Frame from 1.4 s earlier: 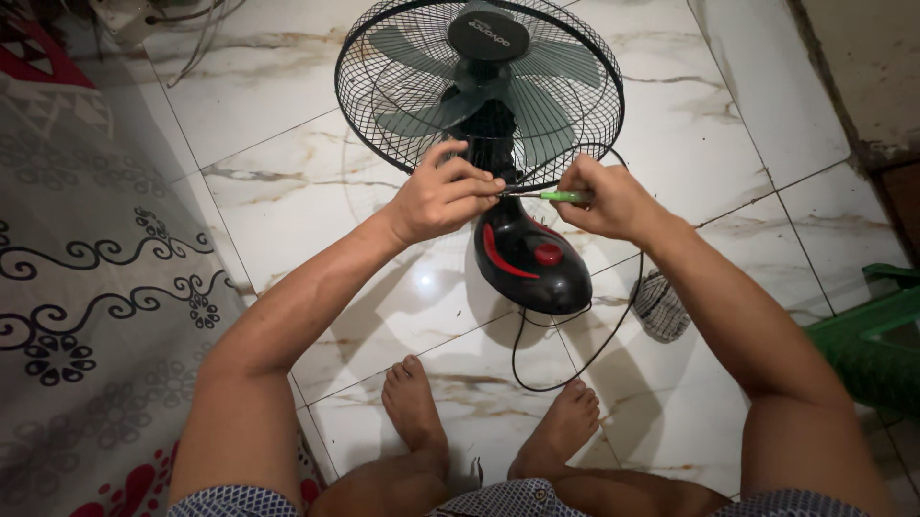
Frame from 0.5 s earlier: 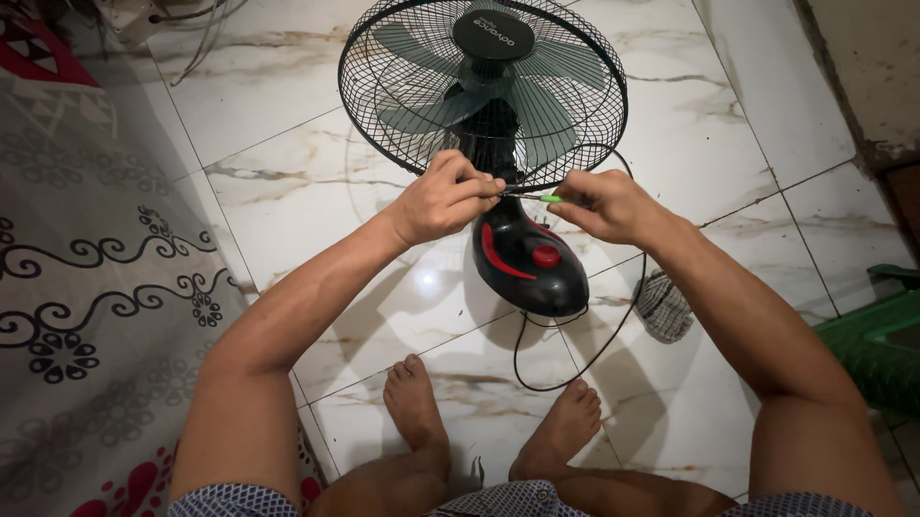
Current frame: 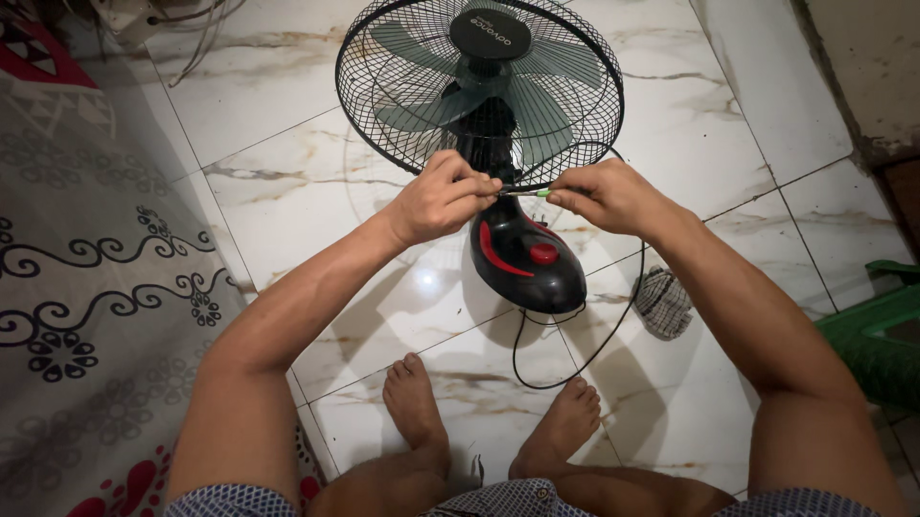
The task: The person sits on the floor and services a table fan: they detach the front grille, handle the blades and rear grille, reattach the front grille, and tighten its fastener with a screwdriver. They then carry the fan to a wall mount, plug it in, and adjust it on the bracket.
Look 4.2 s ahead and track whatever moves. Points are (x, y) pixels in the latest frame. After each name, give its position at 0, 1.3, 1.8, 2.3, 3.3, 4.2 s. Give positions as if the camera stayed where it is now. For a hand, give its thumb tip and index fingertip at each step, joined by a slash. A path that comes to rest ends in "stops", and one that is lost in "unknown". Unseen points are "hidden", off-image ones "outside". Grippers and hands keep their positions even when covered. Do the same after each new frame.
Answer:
green-handled screwdriver: (545, 192) (562, 191) (593, 211) (584, 220) stops
left hand: (488, 200)/(486, 198) (489, 196)/(488, 194) (500, 195)/(503, 192) (493, 196)/(498, 192) (481, 193)/(470, 164) (375, 79)/(360, 76)
right hand: (553, 203)/(556, 197) (560, 205)/(562, 190) (592, 219)/(594, 213) (576, 237)/(588, 225) (616, 141)/(605, 147) (610, 109)/(587, 118)

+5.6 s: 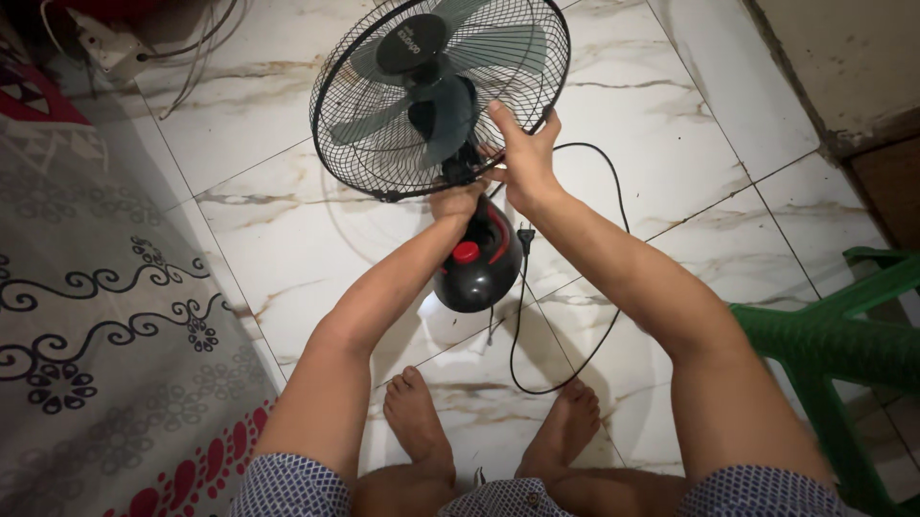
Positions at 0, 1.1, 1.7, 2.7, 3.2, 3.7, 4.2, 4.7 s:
black and red electric fan: (446, 129) (426, 136) (422, 138) (424, 136) (426, 135) (422, 139) (425, 38) outside
black power cord with plug: (526, 237) (526, 237) (522, 238) (523, 229) (517, 198) (517, 192) (587, 84) outside
left hand: (498, 170)/(473, 168) (471, 169)/(463, 170) (467, 174)/(459, 177) (469, 173)/(457, 183) (473, 166)/(461, 177) (468, 177)/(463, 180) (496, 95)/(487, 71) outside
right hand: (491, 104)/(543, 103) (559, 215)/(565, 213) (610, 230)/(625, 227) (505, 232)/(514, 245) (488, 205)/(502, 230) (507, 195)/(504, 214) (562, 96)/(556, 99) outside

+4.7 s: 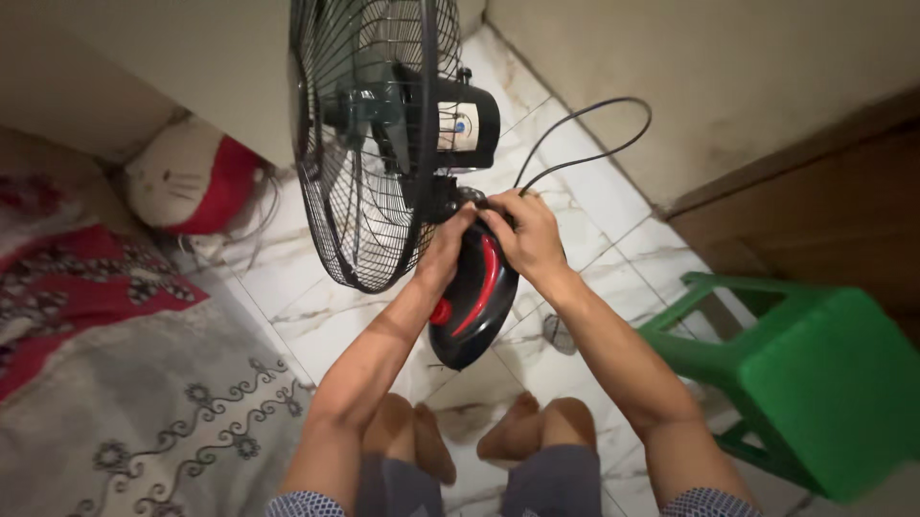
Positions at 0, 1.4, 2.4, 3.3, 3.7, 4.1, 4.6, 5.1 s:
black and red electric fan: (420, 155) (549, 76) (524, 172) (447, 118) (444, 111) (459, 124) (479, 40) outside
black power cord with plug: (520, 191) (692, 194) (597, 179) (597, 179) (597, 179) (541, 225) (649, 147) (671, 19)
green plastic stool: (798, 381) (798, 381) (755, 378) (682, 281) (678, 280) (705, 256) stops
left hand: (475, 204)/(479, 197) (595, 193)/(596, 176) (554, 272)/(548, 246) (490, 227)/(490, 204) (496, 221)/(498, 198) (498, 223)/(500, 204) (535, 164)/(532, 149) outside
right hand: (491, 211)/(496, 200) (689, 225)/(728, 197) (734, 390)/(695, 380) (638, 292)/(628, 305) (612, 293)/(589, 294) (545, 246)/(557, 222) (616, 162)/(620, 155) (684, 126)/(587, 115)

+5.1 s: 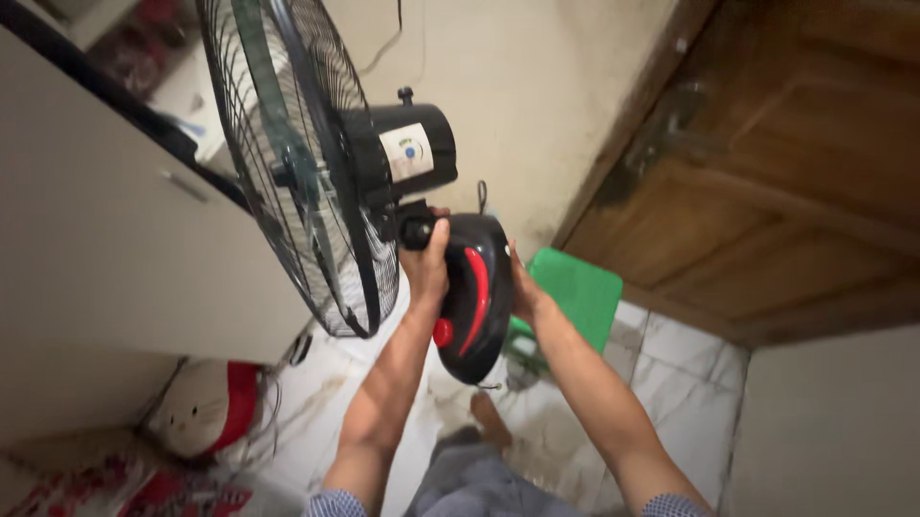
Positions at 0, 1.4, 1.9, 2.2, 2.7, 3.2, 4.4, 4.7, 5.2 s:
black and red electric fan: (367, 175) (282, 121) (306, 91) (304, 39) outside outside outside outside hidden
black power cord with plug: (483, 198) (465, 133) (533, 90) (579, 15) outside outside outside outside outside
left hand: (443, 224)/(438, 214) (402, 144)/(389, 138) (465, 101)/(431, 89) (491, 58)/(455, 54) outside outside outside outside outside
right hand: (515, 242)/(468, 250) (460, 166)/(439, 148) (536, 144)/(485, 129) (583, 92)/(516, 65) outside outside outside outside outside

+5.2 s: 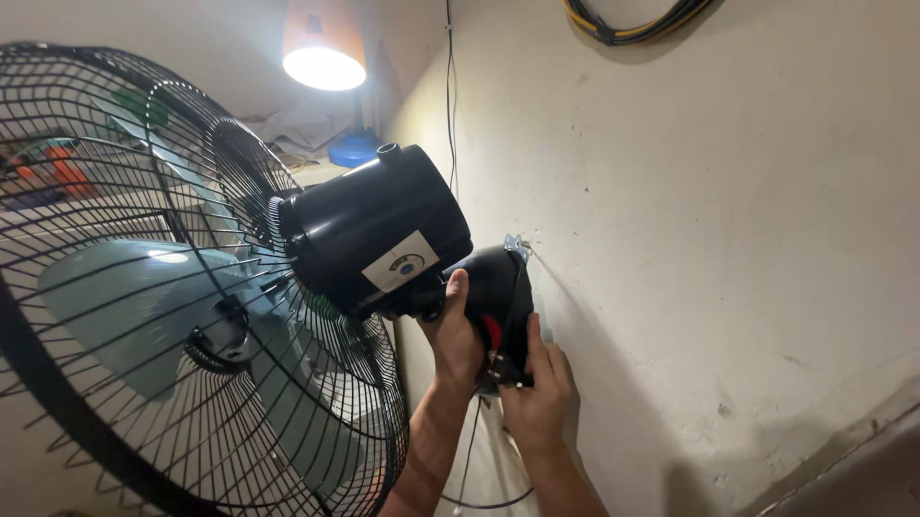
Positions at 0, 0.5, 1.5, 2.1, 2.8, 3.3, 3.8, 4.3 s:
black and red electric fan: (316, 266) (317, 265) (320, 283) (326, 313) (314, 296) (318, 282) (298, 337) (298, 337)
black power cord with plug: (507, 372) (509, 371) (500, 374) (508, 383) (507, 402) (504, 431) (495, 467) (472, 465)
left hand: (460, 274)/(446, 262) (460, 274)/(448, 263) (454, 285)/(465, 285) (465, 293)/(485, 288) (471, 296)/(446, 280) (514, 336)/(475, 307) (511, 383)/(458, 329) (461, 462)/(457, 448)
right hand: (498, 359)/(536, 313) (502, 361)/(537, 312) (510, 383)/(530, 320) (518, 379)/(543, 322) (511, 390)/(535, 349) (499, 437)/(503, 410) (500, 478)/(495, 458) (466, 474)/(470, 457)

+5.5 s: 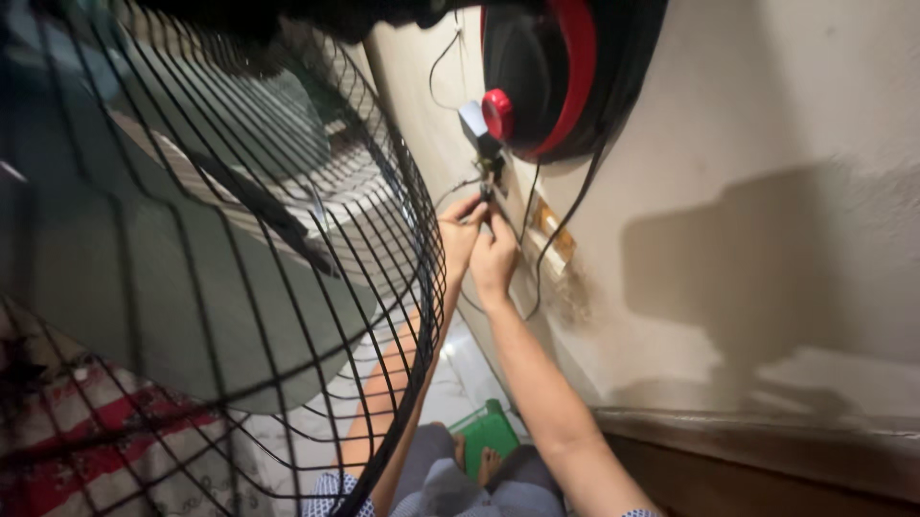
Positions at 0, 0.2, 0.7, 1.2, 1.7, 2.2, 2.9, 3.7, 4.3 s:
black power cord with plug: (487, 197) (486, 196) (488, 192) (488, 193) (486, 187) (488, 185) (489, 184) (490, 181) (494, 178)
left hand: (486, 205)/(482, 192) (485, 206)/(482, 193) (487, 199)/(484, 183) (488, 198)/(483, 181) (486, 196)/(482, 179) (488, 189)/(485, 171) (489, 187)/(485, 172) (489, 185)/(485, 167) (473, 254)/(472, 237)
right hand: (490, 227)/(491, 201) (490, 230)/(491, 202) (492, 222)/(492, 196) (491, 223)/(493, 196) (491, 221)/(490, 193) (491, 220)/(491, 192) (491, 220)/(492, 191) (491, 218)/(492, 190) (496, 253)/(486, 232)

